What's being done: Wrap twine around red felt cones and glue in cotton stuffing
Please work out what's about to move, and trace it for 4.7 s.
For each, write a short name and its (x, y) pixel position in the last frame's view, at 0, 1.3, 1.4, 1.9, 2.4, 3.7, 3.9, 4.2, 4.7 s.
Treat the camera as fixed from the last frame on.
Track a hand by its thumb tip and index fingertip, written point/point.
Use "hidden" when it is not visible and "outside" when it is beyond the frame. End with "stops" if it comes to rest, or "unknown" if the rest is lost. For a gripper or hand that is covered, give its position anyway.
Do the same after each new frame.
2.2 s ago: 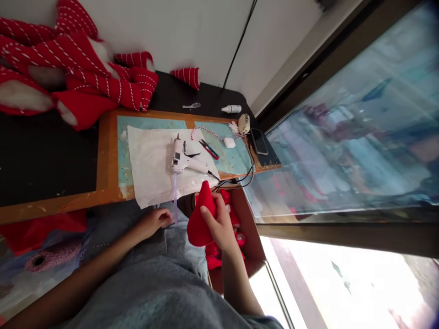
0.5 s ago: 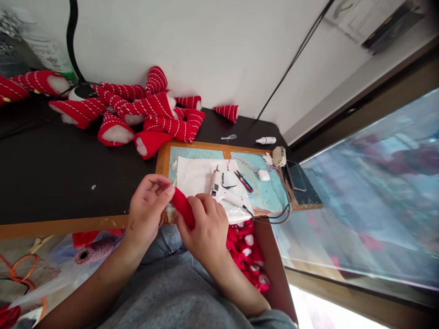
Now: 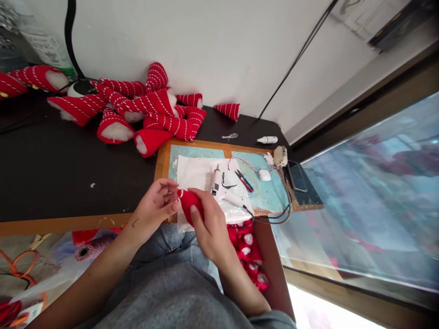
red felt cone with stuffing: (189, 205) (189, 229) (188, 231) (188, 237) (184, 232) (187, 236) (178, 226) (182, 236) (180, 238)
red and white twine: (178, 195) (171, 203) (171, 203) (171, 206) (165, 200) (170, 203) (171, 200) (171, 206) (164, 214)
left hand: (183, 201)/(177, 187) (179, 201)/(181, 187) (181, 201)/(183, 190) (185, 212)/(185, 205) (179, 205)/(180, 197) (175, 207)/(188, 198) (175, 202)/(185, 198) (178, 213)/(184, 207) (168, 220)/(179, 213)
right hand: (191, 204)/(187, 191) (182, 209)/(178, 212) (180, 210)/(176, 212) (183, 211)/(173, 208) (184, 214)/(180, 208) (186, 212)/(178, 214) (178, 225)/(178, 201) (180, 224)/(176, 218) (182, 224)/(176, 222)

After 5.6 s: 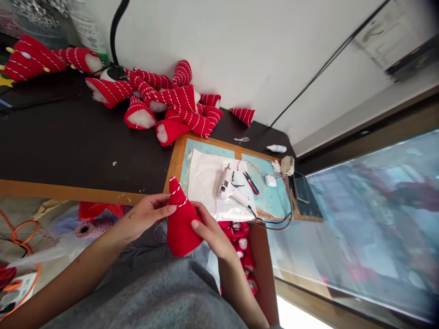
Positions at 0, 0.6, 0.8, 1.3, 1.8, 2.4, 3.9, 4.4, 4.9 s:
red felt cone with stuffing: (182, 222) (186, 218) (182, 210) (182, 208) (185, 215) (184, 212) (182, 195) (184, 202) (181, 203)
red and white twine: (179, 204) (177, 195) (177, 191) (175, 193) (175, 202) (177, 200) (179, 192) (180, 200) (178, 197)
left hand: (181, 205)/(184, 204) (178, 201)/(188, 197) (180, 195)/(185, 192) (178, 199)/(183, 200) (172, 206)/(189, 198) (176, 207)/(177, 210) (178, 201)/(180, 199) (176, 207)/(177, 207) (176, 207)/(177, 209)
right hand: (188, 223)/(183, 209) (197, 204)/(179, 208) (196, 207)/(189, 196) (198, 203)/(183, 200) (201, 202)/(185, 207) (198, 208)/(187, 203) (196, 214)/(203, 193) (206, 201)/(195, 199) (199, 200)/(189, 196)

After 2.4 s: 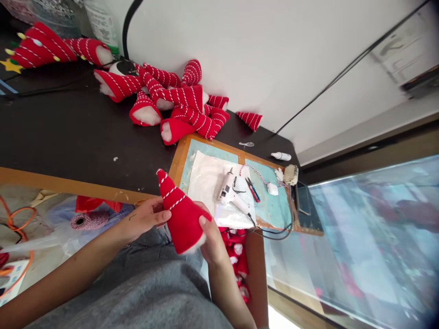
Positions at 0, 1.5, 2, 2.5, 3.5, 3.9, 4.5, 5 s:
red felt cone with stuffing: (181, 216) (180, 198) (182, 205) (179, 206) (175, 196) (180, 192) (188, 185) (183, 189)
red and white twine: (175, 203) (178, 195) (178, 203) (177, 200) (173, 195) (178, 195) (185, 195) (182, 196)
left hand: (173, 211)/(174, 213) (176, 204)/(178, 202) (174, 211)/(175, 209) (173, 211)/(174, 212) (179, 209)/(170, 204) (178, 209)/(178, 205) (177, 204)/(172, 192) (183, 211)/(175, 199)
right hand: (196, 214)/(185, 206) (194, 220)/(203, 197) (205, 206)/(194, 203) (198, 205)/(188, 199) (188, 212)/(197, 192) (203, 194)/(190, 191) (188, 202)/(203, 192) (201, 200)/(195, 198)

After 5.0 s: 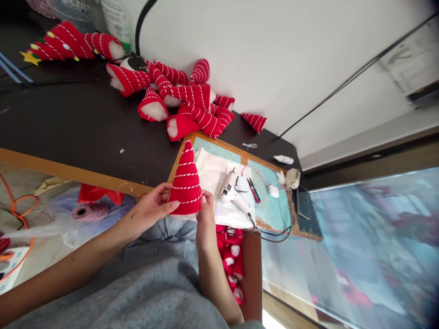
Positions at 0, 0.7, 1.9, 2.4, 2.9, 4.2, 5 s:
red felt cone with stuffing: (187, 184) (195, 186) (190, 184) (196, 182) (197, 182) (195, 178) (195, 178)
red and white twine: (186, 190) (188, 201) (185, 186) (190, 185) (188, 187) (180, 181) (179, 182)
red and black thread snips: (254, 190) (254, 190) (254, 190) (254, 190) (253, 186) (170, 189) (168, 192)
left hand: (187, 204)/(178, 193) (183, 204)/(175, 202) (168, 192)/(164, 190) (180, 185)/(171, 182) (179, 184)/(173, 182) (168, 184)/(166, 186) (168, 187)/(163, 189)
right hand: (204, 196)/(198, 194) (207, 194)/(197, 190) (242, 211)/(243, 192) (240, 206)/(240, 186) (254, 190)/(256, 190) (173, 192)/(159, 203) (173, 193)/(164, 209)

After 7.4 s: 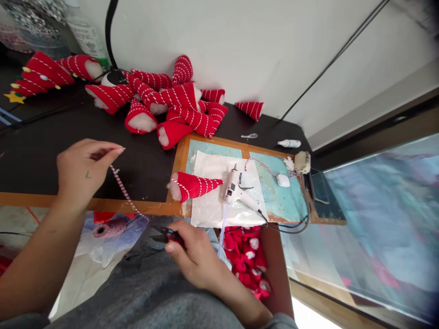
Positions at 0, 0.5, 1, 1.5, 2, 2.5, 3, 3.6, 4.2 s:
red felt cone with stuffing: (193, 186) (195, 184) (196, 184) (197, 207) (186, 231) (189, 210) (191, 156) (188, 167) (188, 168)
red and white twine: (185, 189) (184, 186) (189, 186) (191, 202) (184, 219) (188, 205) (191, 155) (189, 158) (188, 159)
red and black thread snips: (167, 235) (268, 186) (270, 190) stops
left hand: (120, 149)/(121, 149) (178, 196)/(175, 197) (186, 189)/(181, 192) (180, 196)/(177, 195) (174, 200)/(173, 202) (192, 183)/(189, 183) (206, 137)/(205, 140) (190, 186)/(193, 190) (190, 186)/(198, 184)
right hand: (168, 237)/(166, 236) (269, 189)/(270, 187) (184, 177)/(181, 172) (183, 177)/(180, 180) (187, 184)/(185, 184) (189, 171)/(187, 172) (204, 129)/(204, 134) (250, 204)/(250, 183) (242, 203)/(238, 191)

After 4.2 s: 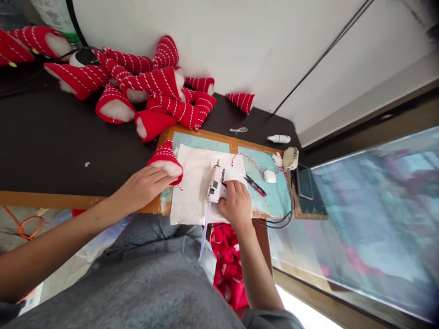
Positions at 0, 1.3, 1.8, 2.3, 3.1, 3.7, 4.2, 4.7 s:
white hot glue gun: (217, 185) (192, 212) (229, 179) (231, 183) stops
left hand: (169, 182)/(178, 180) (173, 182)/(181, 175) (172, 182)/(182, 175) (176, 180)/(183, 173) (180, 179)/(184, 171) (174, 178)/(177, 184) (172, 180)/(177, 182) (172, 179)/(176, 178)
right hand: (226, 200)/(222, 187) (192, 220)/(195, 222) (238, 191)/(234, 184) (185, 187)/(189, 181) (190, 178)/(191, 181) (184, 173)/(182, 175) (182, 171)/(179, 174) (197, 175)/(189, 162)

